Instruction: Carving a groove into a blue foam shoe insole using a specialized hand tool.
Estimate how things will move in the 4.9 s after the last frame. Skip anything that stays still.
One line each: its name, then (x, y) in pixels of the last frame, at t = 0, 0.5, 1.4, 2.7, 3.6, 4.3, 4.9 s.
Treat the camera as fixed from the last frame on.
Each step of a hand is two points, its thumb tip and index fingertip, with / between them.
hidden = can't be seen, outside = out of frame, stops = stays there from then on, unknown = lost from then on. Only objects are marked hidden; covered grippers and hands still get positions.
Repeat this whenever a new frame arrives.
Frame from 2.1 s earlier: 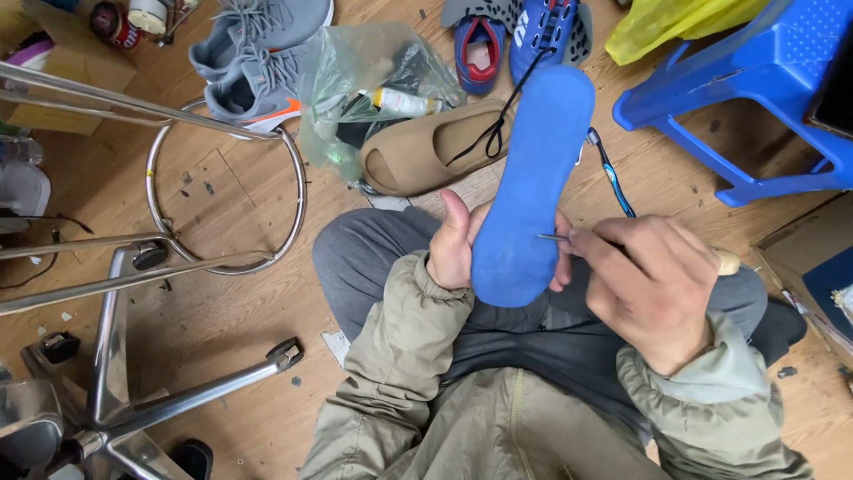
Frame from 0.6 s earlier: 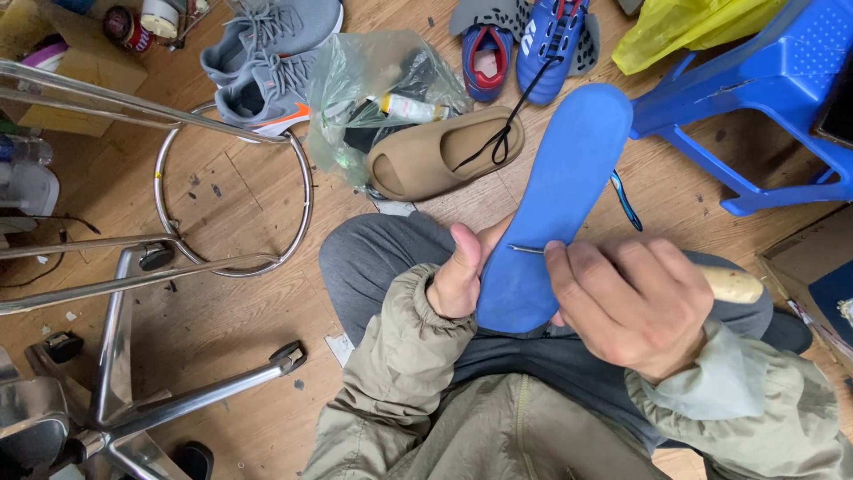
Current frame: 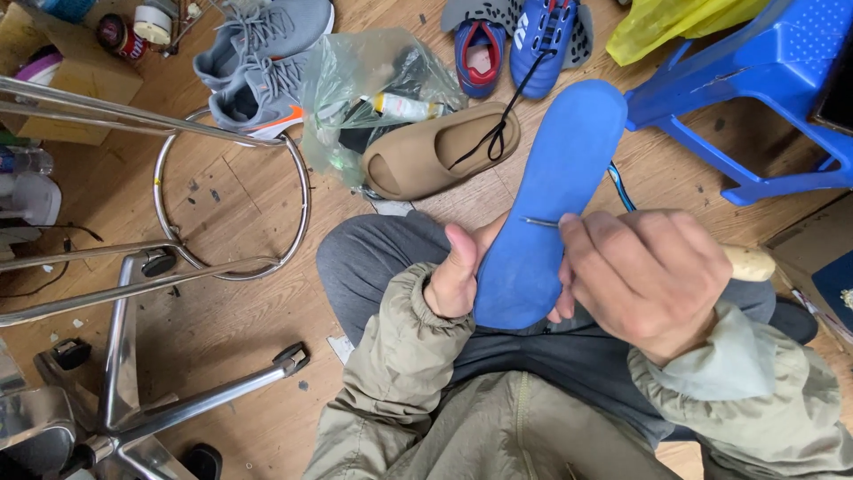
blue foam insole: (550, 205) (549, 206) (556, 209) (558, 202) (571, 233) (569, 243) (573, 234)
wooden-handled groove carving tool: (648, 244) (665, 247) (671, 270) (655, 286) (694, 232) (744, 211) (695, 263)
left hand: (447, 227)/(562, 218) (446, 233)/(564, 234) (457, 248)/(569, 218) (451, 245)/(558, 212) (454, 218)/(587, 227) (475, 204)/(585, 237) (485, 201)/(590, 236)
right hand: (559, 223)/(563, 217) (589, 236)/(580, 219) (585, 239)/(585, 236) (572, 263)/(569, 248) (603, 213)/(595, 211) (639, 172)/(644, 189) (613, 233)/(612, 209)

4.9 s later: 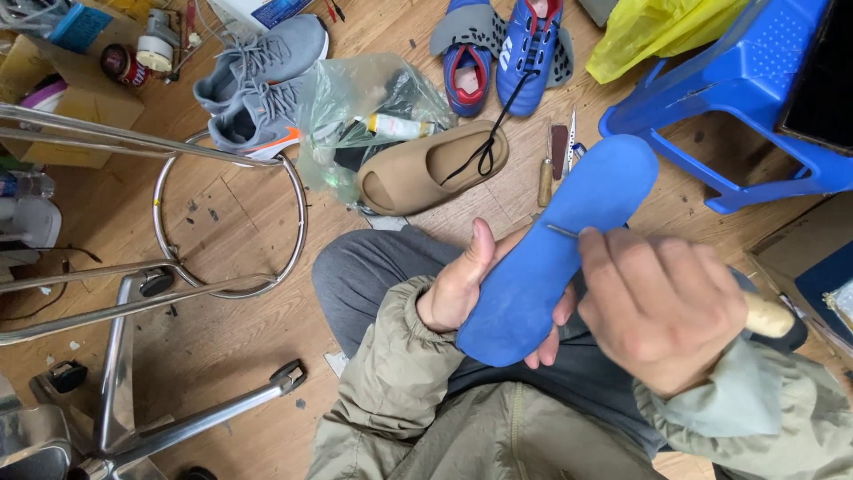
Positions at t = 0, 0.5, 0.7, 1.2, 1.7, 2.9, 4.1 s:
blue foam insole: (557, 248) (555, 250) (556, 248) (557, 245) (558, 243) (562, 242) (545, 226)
wooden-handled groove carving tool: (669, 273) (670, 271) (651, 286) (640, 297) (646, 291) (658, 279) (595, 330)
left hand: (472, 219)/(573, 250) (468, 224)/(574, 247) (468, 225)/(572, 245) (467, 226)/(575, 227) (469, 230)/(578, 234) (474, 243)/(576, 246) (453, 233)/(564, 207)
right hand: (593, 246)/(591, 224) (602, 249)/(589, 227) (555, 261)/(568, 246) (550, 279)/(564, 255) (559, 272)/(568, 250) (565, 251)/(586, 227) (538, 313)/(528, 290)

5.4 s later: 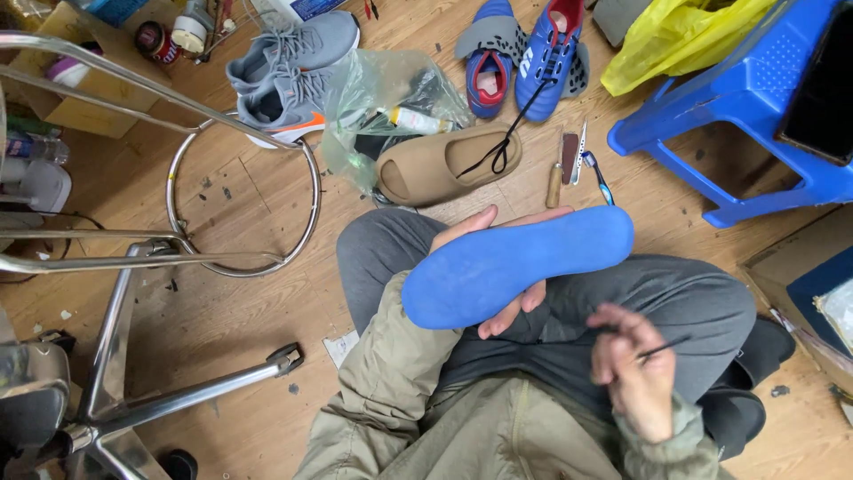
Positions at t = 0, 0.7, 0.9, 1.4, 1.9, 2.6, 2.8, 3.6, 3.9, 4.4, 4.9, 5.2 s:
blue foam insole: (517, 260) (505, 229) (537, 124) outside outside outside outside outside outside outside outside outside
wooden-handled groove carving tool: (640, 356) (648, 277) (699, 216) (618, 65) (570, 116) (542, 146) hidden hidden hidden hidden hidden hidden
blue and white toothbrush: (600, 180) (600, 180) (600, 180) (600, 180) (600, 180) (600, 180) (600, 180) (585, 31) outside outside outside outside
left hand: (490, 199)/(570, 217) (591, 231)/(547, 171) (480, 95)/(478, 68) outside outside outside outside outside outside outside outside outside
right hand: (618, 341)/(606, 307) (616, 245)/(598, 272) (673, 176)/(646, 204) (591, 68)/(557, 37) (630, 65)/(618, 50) (539, 156)/(545, 131) (536, 163)/(540, 146) (595, 121)/(606, 104) (566, 55)/(565, 38) (572, 65)/(575, 59) (587, 81)/(571, 69) (599, 69)/(592, 53)

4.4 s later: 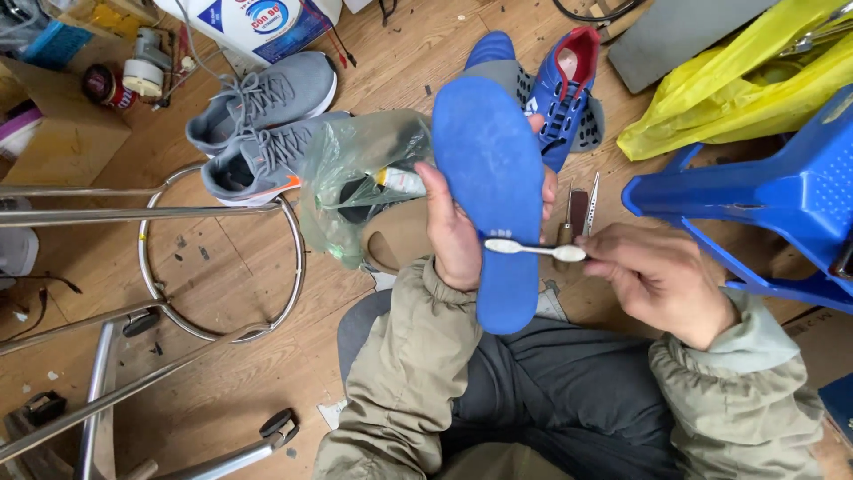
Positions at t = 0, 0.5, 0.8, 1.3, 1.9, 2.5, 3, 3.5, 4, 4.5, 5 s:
blue foam insole: (497, 203) (489, 206) (483, 202) (451, 197) (522, 220) (497, 208) (497, 209) (509, 214) (552, 258) (567, 263) (575, 284)
wooden-handled groove carving tool: hidden hidden hidden (526, 243) (526, 243) (526, 243) (585, 214) (653, 179) (699, 241) (761, 203) (744, 232)
blue and white toothbrush: (560, 252) (573, 273) (603, 288) (595, 331) hidden (631, 204) (619, 161) stops
left hand: (411, 164)/(534, 122) (402, 173)/(519, 123) (398, 175)/(516, 122) (367, 180)/(445, 106) (452, 189)/(557, 153) (410, 159)/(544, 195) (426, 179)/(531, 160) (429, 168)/(559, 137) (507, 196)/(610, 242) (515, 203)/(624, 234) (544, 216)/(634, 268)
right hand: (589, 267)/(593, 266) (605, 282)/(588, 272) (622, 295)/(615, 275) (605, 327)/(601, 317) (606, 292)/(595, 281) (618, 225)/(634, 224) (529, 242)/(540, 243) (644, 171)/(630, 151) (661, 240)/(662, 233) (735, 210)/(718, 212) (724, 243)/(696, 235)

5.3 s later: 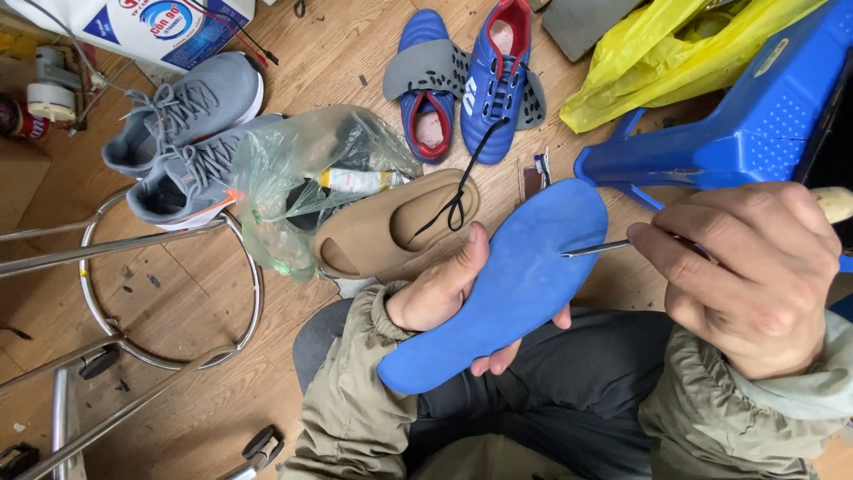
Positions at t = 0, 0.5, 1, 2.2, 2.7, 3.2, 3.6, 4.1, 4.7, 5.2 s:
blue foam insole: (507, 291) (500, 287) (498, 287) (498, 288) (500, 282) (504, 261) (505, 264) (510, 263) (513, 266) (518, 264)
wooden-handled groove carving tool: (704, 229) (675, 235) (655, 240) (644, 248) (633, 249) (621, 249) (636, 244) (629, 249) (635, 242) (639, 240)
left hand: (472, 220)/(567, 234) (461, 226)/(561, 246) (457, 228)/(550, 272) (463, 232)/(549, 276) (460, 230)/(548, 267) (444, 224)/(545, 251) (440, 230)/(544, 232) (449, 228)/(547, 242) (455, 237)/(549, 244) (457, 242)/(555, 244)
right hand: (666, 251)/(634, 238) (628, 255)/(607, 240) (614, 261)/(601, 250) (604, 265)/(587, 253) (602, 262)/(580, 247) (595, 258)/(576, 248) (603, 255)/(587, 243) (589, 263)/(579, 247) (610, 253)/(587, 244) (617, 250)/(594, 238)

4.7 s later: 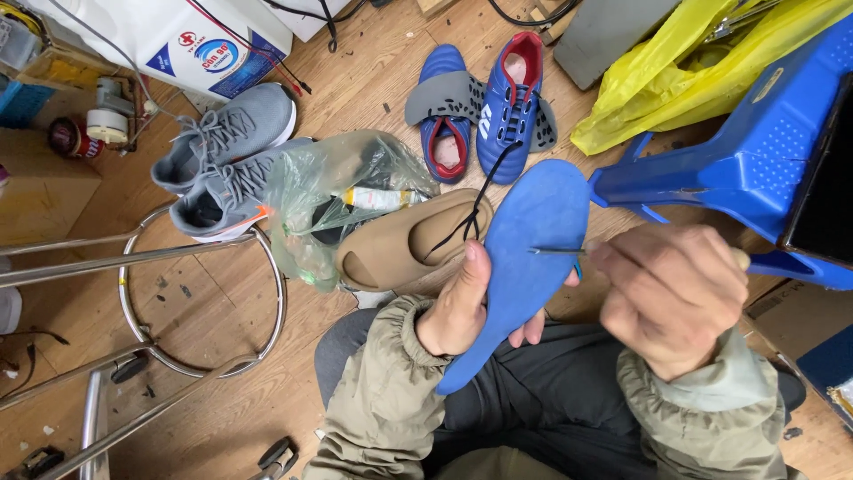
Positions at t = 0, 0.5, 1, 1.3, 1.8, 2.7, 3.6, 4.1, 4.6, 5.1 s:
blue foam insole: (521, 275) (526, 273) (524, 272) (525, 273) (503, 256) (395, 235) (362, 271) (363, 269) (379, 271) (383, 277)
wooden-handled groove carving tool: (637, 256) (641, 254) (608, 270) (606, 274) (557, 295) (549, 422) (447, 325) (452, 324) (453, 339) (448, 332)
left hand: (467, 246)/(555, 256) (469, 250)/(561, 256) (463, 249)/(547, 290) (461, 249)/(544, 299) (435, 243)/(535, 212) (322, 220)/(408, 169) (285, 276)/(397, 217) (291, 275)/(409, 225) (306, 265)/(406, 218) (312, 274)/(422, 229)
right hand: (613, 264)/(591, 256) (619, 262)/(597, 251) (578, 282)/(562, 262) (578, 280)/(561, 264) (544, 295)/(531, 276) (541, 446)/(529, 408) (453, 337)/(463, 320) (449, 338)/(468, 338) (452, 354)/(466, 346) (448, 345)/(460, 336)

